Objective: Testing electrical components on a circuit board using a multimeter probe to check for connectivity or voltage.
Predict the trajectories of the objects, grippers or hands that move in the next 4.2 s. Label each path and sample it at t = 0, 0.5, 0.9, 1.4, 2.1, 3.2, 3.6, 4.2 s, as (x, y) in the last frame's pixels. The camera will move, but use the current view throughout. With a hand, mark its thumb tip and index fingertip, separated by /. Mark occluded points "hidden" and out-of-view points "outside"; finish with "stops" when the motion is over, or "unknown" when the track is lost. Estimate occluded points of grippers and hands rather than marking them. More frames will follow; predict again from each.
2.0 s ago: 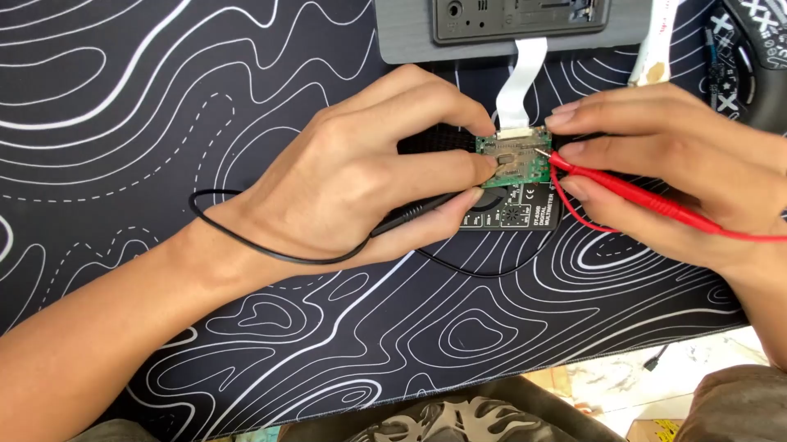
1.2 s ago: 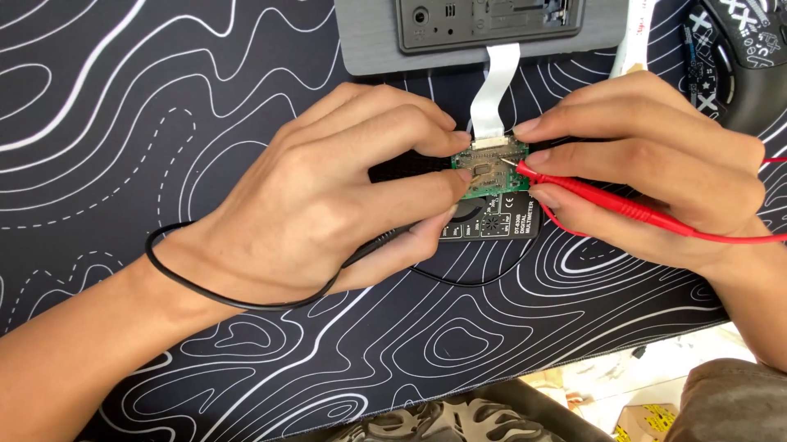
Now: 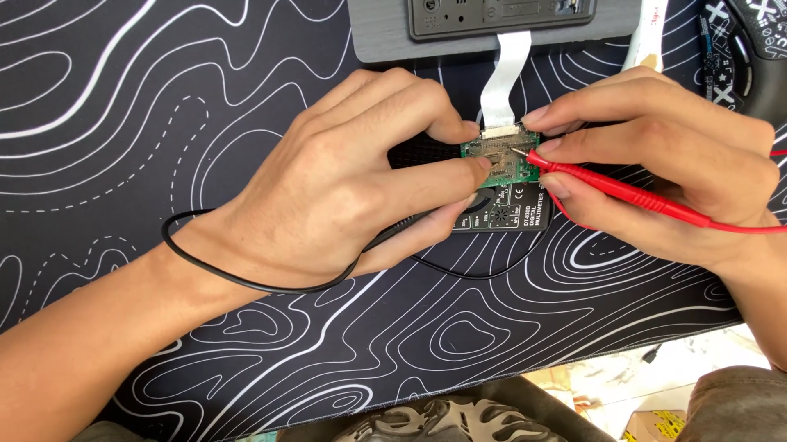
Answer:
red multimeter probe: (617, 189) (618, 190) (620, 189) (639, 183) (639, 182) hidden hidden outside
black multimeter probe: (391, 231) (400, 227) (399, 224) (412, 213) (407, 216) (407, 223) stops
green circuit board: (500, 158) (502, 159) (503, 157) (507, 158) (507, 159) (515, 157) stops
left hand: (464, 172)/(464, 189) (465, 177)/(456, 193) (471, 181)/(460, 187) (480, 184)/(480, 179) (474, 189)/(468, 186) (473, 191)/(472, 184) (474, 192)/(476, 185) (475, 194)/(477, 188)

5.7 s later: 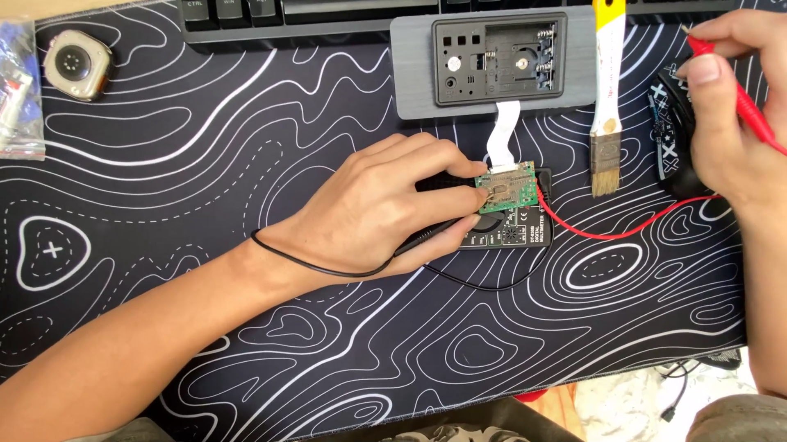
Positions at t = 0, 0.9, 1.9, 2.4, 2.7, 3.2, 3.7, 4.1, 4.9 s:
red multimeter probe: (742, 102) (767, 70) (651, 178) (608, 201) stops
black patterned computer mouse: (682, 129) (705, 115) (721, 105) stops
left hand: (473, 215)/(467, 215) (475, 216)/(476, 207) (474, 217)/(473, 212) (472, 219)/(477, 212) (476, 220)/(478, 212) (477, 223)/(491, 205) (476, 223)/(491, 206) (480, 225)/(496, 204) (477, 223)/(489, 208)
right hand: (707, 56)/(702, 32) (741, 19)/(733, 7) (597, 146)/(611, 146) (557, 203)/(557, 182) (549, 202)/(553, 182) stops

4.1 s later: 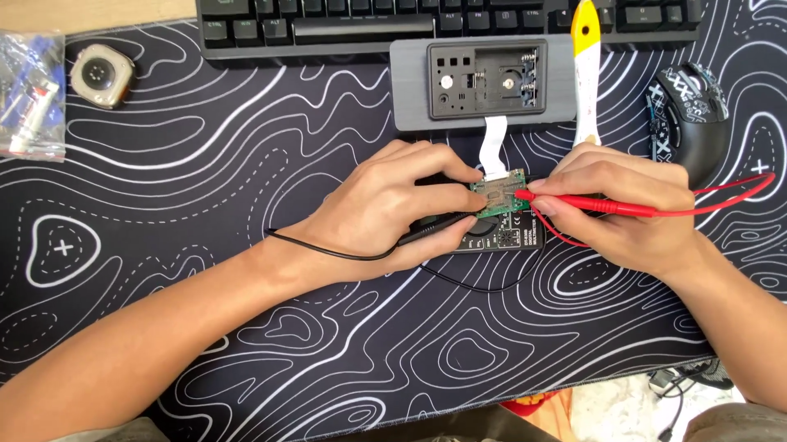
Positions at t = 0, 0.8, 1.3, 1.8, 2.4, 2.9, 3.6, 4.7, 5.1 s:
red multimeter probe: (584, 204) (586, 205) (587, 203) (586, 203) (590, 202) (590, 201) (589, 205) (735, 68) (737, 65)
right hand: (535, 205)/(542, 190) (534, 206)/(542, 192) (535, 203)/(544, 188) (536, 204)/(544, 190) (540, 201)/(546, 187) (540, 200)/(548, 186) (538, 206)/(546, 191) (710, 51)/(692, 41) (702, 48)/(695, 31)

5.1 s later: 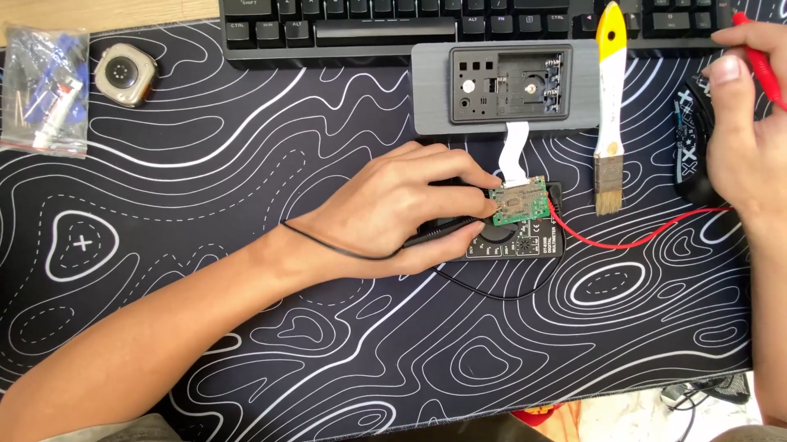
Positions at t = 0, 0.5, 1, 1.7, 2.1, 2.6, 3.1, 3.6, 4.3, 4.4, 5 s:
red multimeter probe: (765, 74) (759, 72) (756, 71) (750, 74) (739, 73) (721, 79) (731, 80) (729, 86) (729, 81) (730, 82) (606, 221)
black patterned computer mouse: (703, 138) (700, 139) (701, 139) (698, 138) (693, 143) (682, 144) (681, 145) (682, 146) (681, 147) (680, 148) (703, 134)
right hand: (729, 56)/(721, 37) (729, 59)/(719, 39) (724, 59)/(714, 39) (721, 60)/(708, 46) (717, 64)/(703, 47) (695, 71)/(683, 58) (703, 70)/(694, 59) (696, 78)/(691, 59) (686, 83)/(693, 57) (687, 83)/(694, 57) (573, 224)/(569, 199)

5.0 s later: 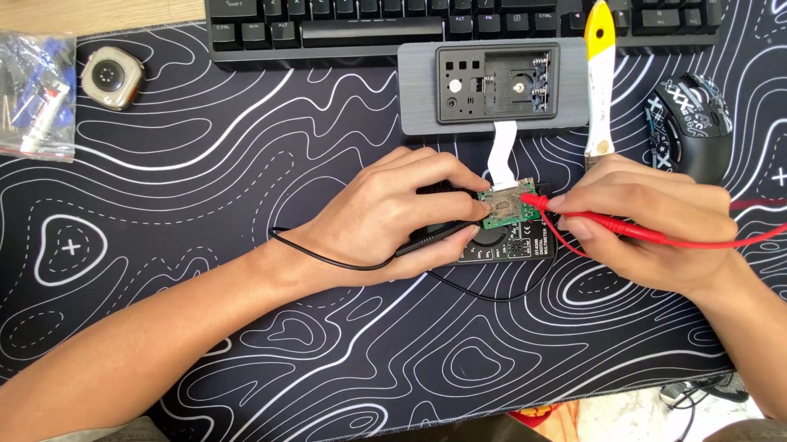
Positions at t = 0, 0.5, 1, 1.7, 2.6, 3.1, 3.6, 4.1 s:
right hand: (564, 222)/(559, 198) (541, 220)/(544, 198) (541, 216)/(543, 204) (544, 213)/(547, 200) (556, 216)/(557, 196) stops

